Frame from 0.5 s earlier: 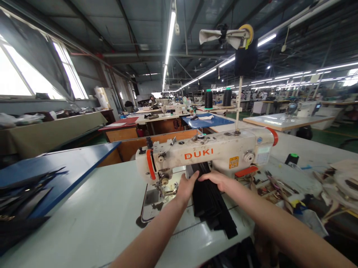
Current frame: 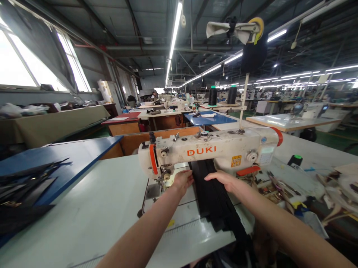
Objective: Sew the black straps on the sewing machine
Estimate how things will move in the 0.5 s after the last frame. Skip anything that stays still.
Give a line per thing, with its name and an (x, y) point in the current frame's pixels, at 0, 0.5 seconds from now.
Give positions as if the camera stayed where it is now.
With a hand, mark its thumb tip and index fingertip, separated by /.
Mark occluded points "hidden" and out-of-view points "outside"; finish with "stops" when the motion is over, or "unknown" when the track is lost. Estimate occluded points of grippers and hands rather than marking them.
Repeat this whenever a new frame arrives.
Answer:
left hand: (191, 167)/(190, 168) (189, 180)/(188, 181)
right hand: (202, 175)/(201, 177) (203, 168)/(203, 168)

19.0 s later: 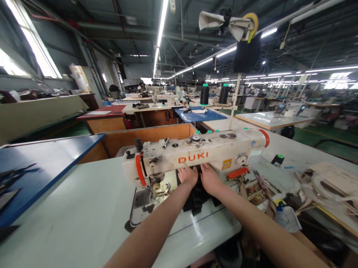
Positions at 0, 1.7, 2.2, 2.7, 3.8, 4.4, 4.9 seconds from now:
narrow black strap: hidden hidden outside outside (104, 255) (104, 251) (104, 251)
right hand: (197, 173)/(196, 165) (97, 267)/(116, 240) (99, 251)/(101, 257) (178, 213)/(169, 211) (158, 238)/(141, 235) (159, 233)/(144, 229) (156, 233)/(142, 230)

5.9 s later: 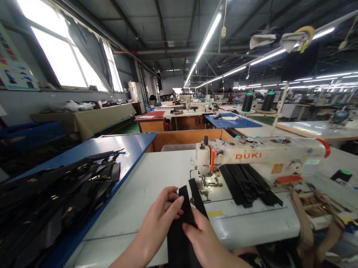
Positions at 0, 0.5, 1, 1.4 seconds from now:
narrow black strap: (197, 199) (197, 199) (199, 202) (202, 210)
black fabric zipper panel: (181, 234) (184, 232) (178, 229) (181, 226)
left hand: (181, 197)/(179, 192) (165, 218)/(185, 203) (173, 214)/(186, 198) (178, 213)/(189, 196)
right hand: (179, 228)/(175, 204) (191, 201)/(181, 211) (194, 198)/(187, 199) (194, 234)/(196, 205)

